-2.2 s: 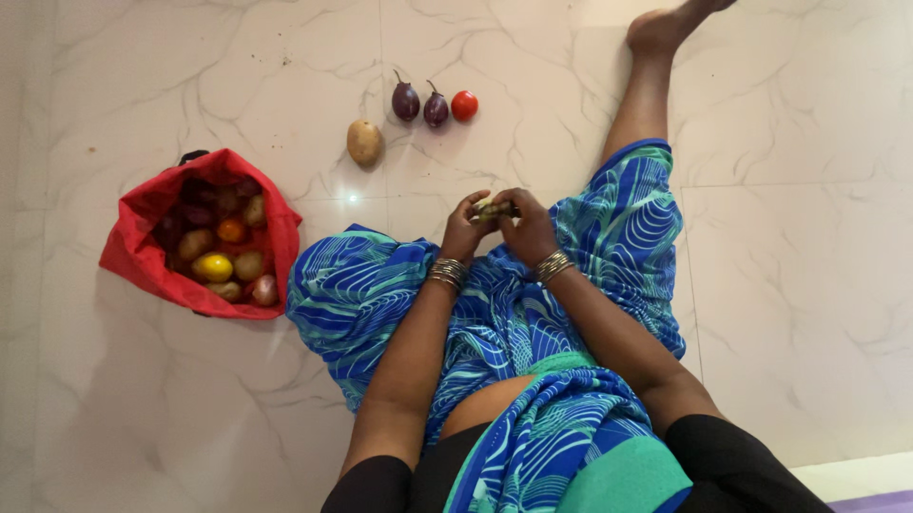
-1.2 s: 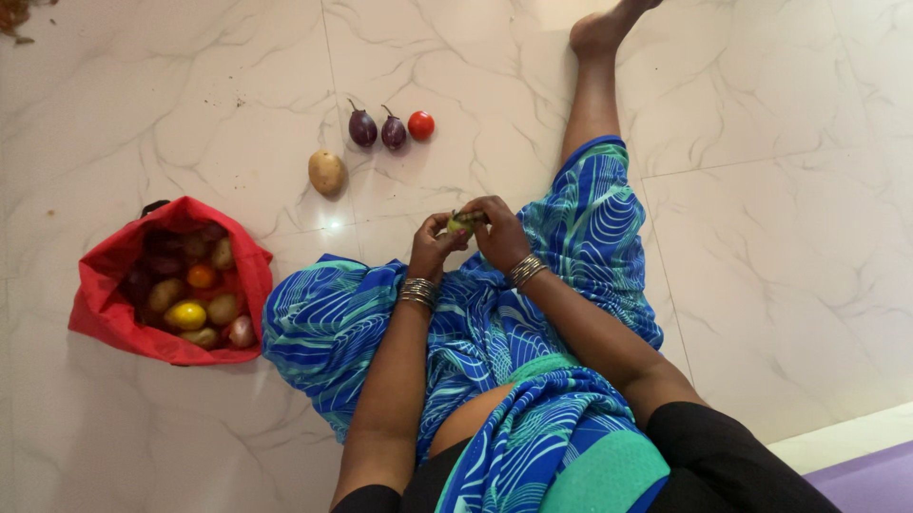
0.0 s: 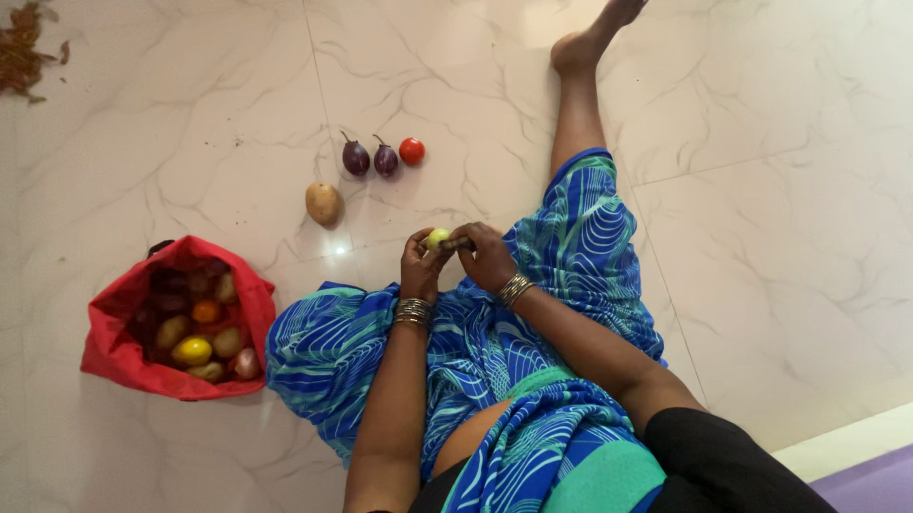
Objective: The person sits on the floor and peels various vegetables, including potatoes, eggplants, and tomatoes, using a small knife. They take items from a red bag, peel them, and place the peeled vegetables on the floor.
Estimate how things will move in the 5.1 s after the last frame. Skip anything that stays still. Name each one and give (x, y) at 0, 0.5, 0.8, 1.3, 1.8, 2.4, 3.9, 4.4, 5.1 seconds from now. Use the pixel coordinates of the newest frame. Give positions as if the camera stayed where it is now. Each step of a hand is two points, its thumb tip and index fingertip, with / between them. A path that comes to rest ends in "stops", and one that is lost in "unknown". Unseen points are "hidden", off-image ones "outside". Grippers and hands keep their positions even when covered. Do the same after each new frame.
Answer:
small green tomato: (437, 239) (445, 241) (438, 238) (457, 245) (433, 235) (431, 235) (433, 237) (463, 246) (445, 236)
small dark green scrubber: (455, 244) (463, 234) (455, 244) (475, 229) (451, 250) (451, 247) (451, 248) (479, 229) (468, 234)
left hand: (441, 242)/(433, 230) (442, 242)/(437, 230) (438, 242)/(426, 229) (457, 250)/(451, 233) (435, 238)/(426, 226) (433, 236)/(424, 225) (435, 238)/(425, 224) (467, 253)/(460, 233) (446, 239)/(439, 227)
right hand: (462, 247)/(455, 236) (467, 238)/(462, 229) (459, 245)/(453, 238) (476, 234)/(474, 224) (461, 255)/(450, 243) (460, 251)/(451, 244) (461, 253)/(452, 250) (480, 232)/(475, 223) (472, 235)/(465, 227)

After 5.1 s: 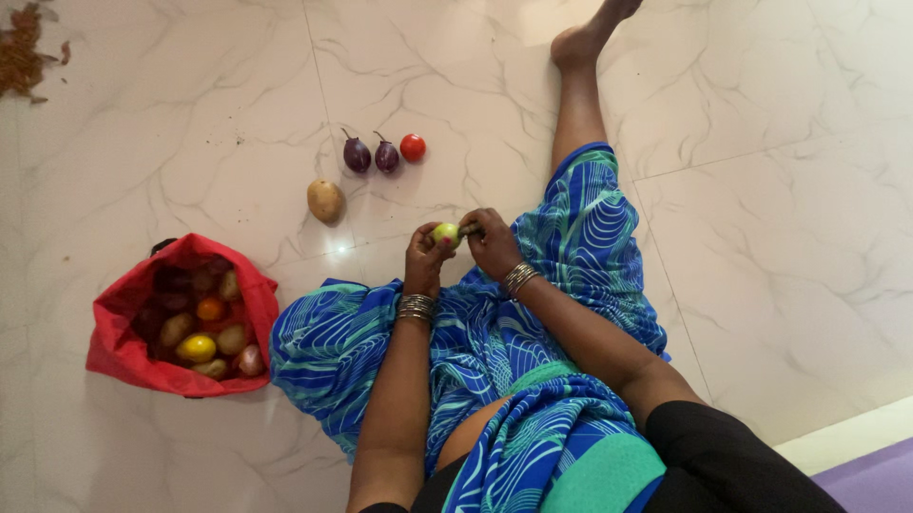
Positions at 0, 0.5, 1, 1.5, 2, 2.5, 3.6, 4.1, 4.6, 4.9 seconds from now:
small dark green scrubber: (468, 231) (459, 240) (474, 229) (459, 240) (461, 238) (476, 231) (456, 248) (475, 235) stops
left hand: (446, 236)/(439, 224) (439, 237)/(431, 222) (461, 247)/(453, 230) (441, 237)/(428, 223) (443, 237)/(429, 222) (464, 251)/(457, 231) (440, 238)/(427, 223) (459, 246)/(453, 232) (455, 242)/(448, 225) (458, 245)/(453, 232)
right hand: (472, 232)/(465, 224) (465, 243)/(458, 235) (480, 233)/(471, 222) (466, 241)/(457, 232) (466, 239)/(457, 232) (480, 234)/(473, 224) (460, 253)/(453, 243) (476, 237)/(471, 227) stops

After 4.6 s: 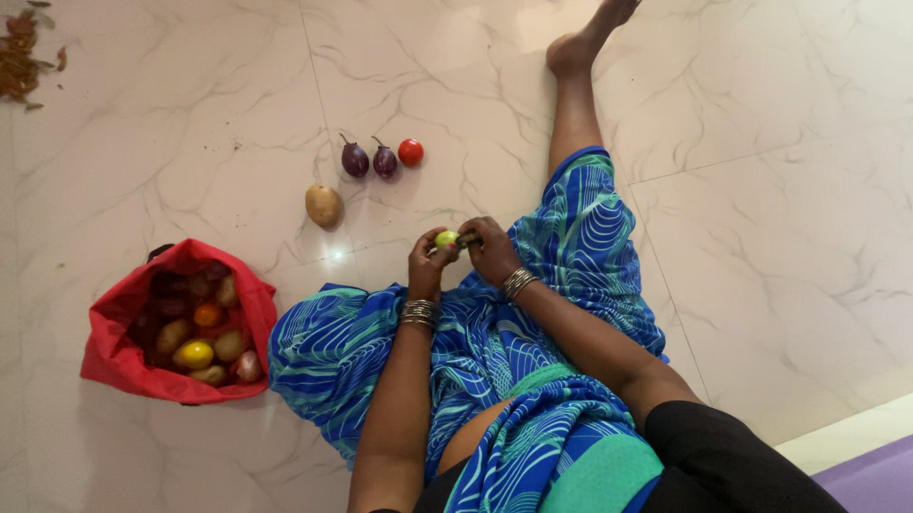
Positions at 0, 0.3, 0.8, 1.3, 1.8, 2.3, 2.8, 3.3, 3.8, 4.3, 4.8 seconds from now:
small green tomato: (447, 241) (452, 246) (449, 242) (435, 240) (450, 240) (444, 238) (430, 237) (448, 246) (437, 229) (430, 203) (418, 207)
small dark green scrubber: (466, 239) (469, 239) (470, 233) (450, 257) (468, 238) (465, 238) (450, 246) (467, 238) (455, 256) (462, 265) (467, 260)
left hand: (451, 246)/(444, 229) (454, 248)/(448, 236) (450, 243)/(442, 233) (437, 241)/(426, 234) (453, 243)/(445, 232) (446, 239)/(438, 229) (429, 238)/(421, 231) (448, 253)/(436, 236) (434, 236)/(421, 227) (429, 208)/(427, 188) (328, 213)/(317, 201)
right hand: (473, 241)/(464, 230) (473, 241)/(466, 232) (473, 237)/(470, 223) (454, 259)/(446, 253) (473, 240)/(466, 229) (469, 241)/(462, 229) (458, 250)/(450, 239) (470, 240)/(462, 229) (455, 259)/(451, 249) (459, 270)/(456, 258) (466, 263)/(464, 252)

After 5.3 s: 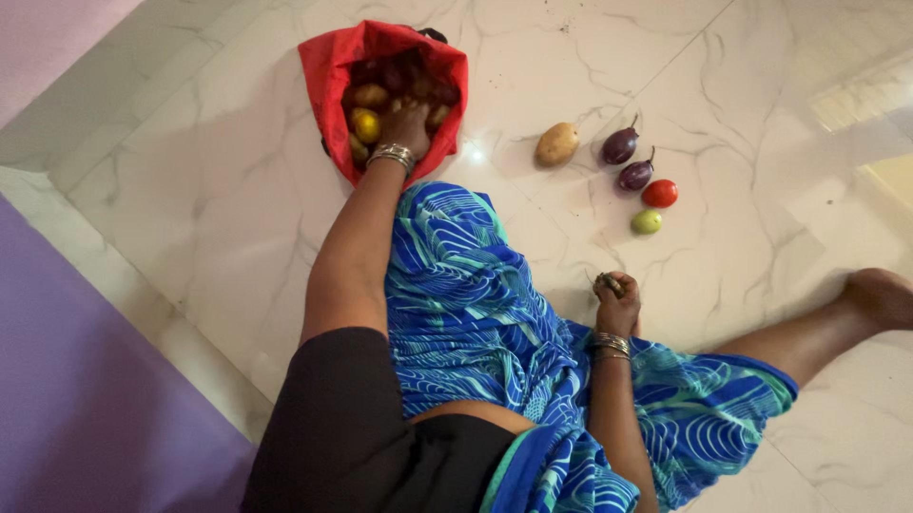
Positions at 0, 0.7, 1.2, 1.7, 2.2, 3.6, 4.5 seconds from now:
small dark green scrubber: (609, 284) (602, 278) (609, 266) (583, 268) (599, 261) (600, 256) (576, 261)
light brown potato: (438, 115) (442, 115) (588, 233) (597, 244) (601, 244) (590, 260) (581, 242)
left hand: (426, 119)/(430, 104) (430, 121)/(427, 97) (570, 206)/(576, 213) (585, 220)/(600, 234) (590, 221)/(600, 237) (595, 239)/(596, 247) (579, 212)/(583, 230)
right hand: (602, 282)/(612, 273) (592, 275)/(604, 265) (605, 271)/(623, 261) (584, 274)/(591, 265) (599, 264)/(609, 262) (598, 259)/(605, 255) (581, 266)/(589, 263)

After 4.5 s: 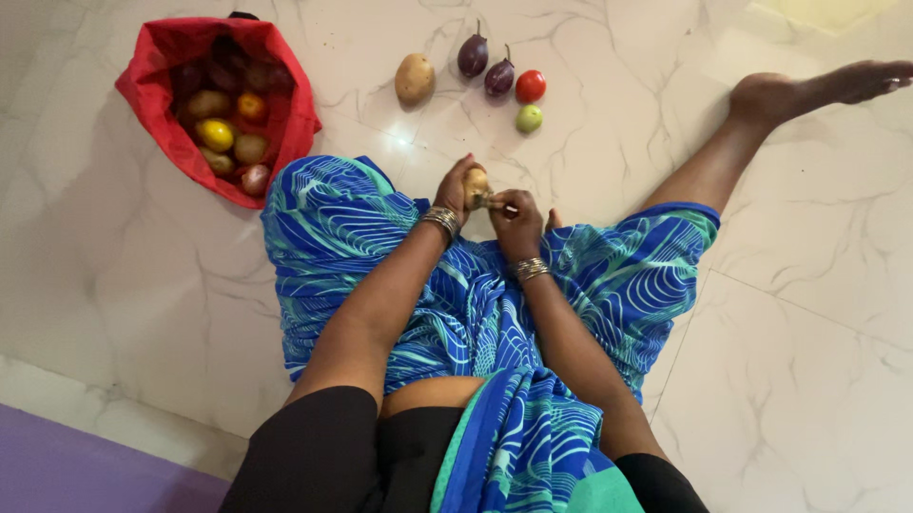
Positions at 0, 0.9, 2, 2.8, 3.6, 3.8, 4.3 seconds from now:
small dark green scrubber: (485, 202) (479, 208) (516, 189) (507, 180) (486, 197) (498, 191) (519, 190)
light brown potato: (475, 184) (463, 179) (487, 180) (499, 176) (485, 167) (490, 168) (494, 181)
left hand: (469, 153)/(481, 169) (445, 146)/(462, 162) (482, 174)/(492, 158) (487, 162)/(497, 163) (471, 152)/(492, 169) (478, 156)/(497, 171) (485, 165)/(505, 174)
right hand: (492, 206)/(497, 200) (479, 212)/(482, 203) (510, 193)/(518, 184) (503, 187)/(513, 175) (486, 201)/(487, 190) (495, 193)/(503, 182) (509, 186)/(514, 176)

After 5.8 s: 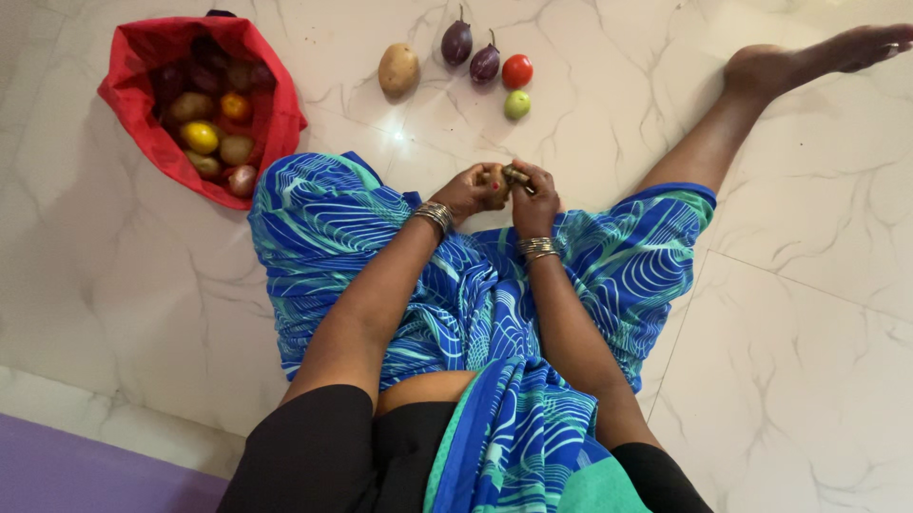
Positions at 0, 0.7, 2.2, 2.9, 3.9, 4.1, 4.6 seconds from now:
small dark green scrubber: (515, 177) (518, 172) (512, 175) (493, 177) (510, 174) (523, 170) (493, 177)
light brown potato: (496, 184) (498, 183) (491, 161) (478, 151) (492, 171) (500, 185) (480, 160)
left hand: (498, 183)/(502, 167) (496, 177)/(503, 164) (490, 171)/(489, 149) (475, 158)/(471, 133) (493, 179)/(491, 158) (496, 181)/(503, 169) (473, 154)/(474, 146)
right hand: (516, 182)/(518, 164) (517, 179)/(520, 162) (513, 177)/(514, 162) (495, 183)/(495, 168) (513, 177)/(514, 161) (522, 176)/(524, 160) (502, 186)/(500, 169)

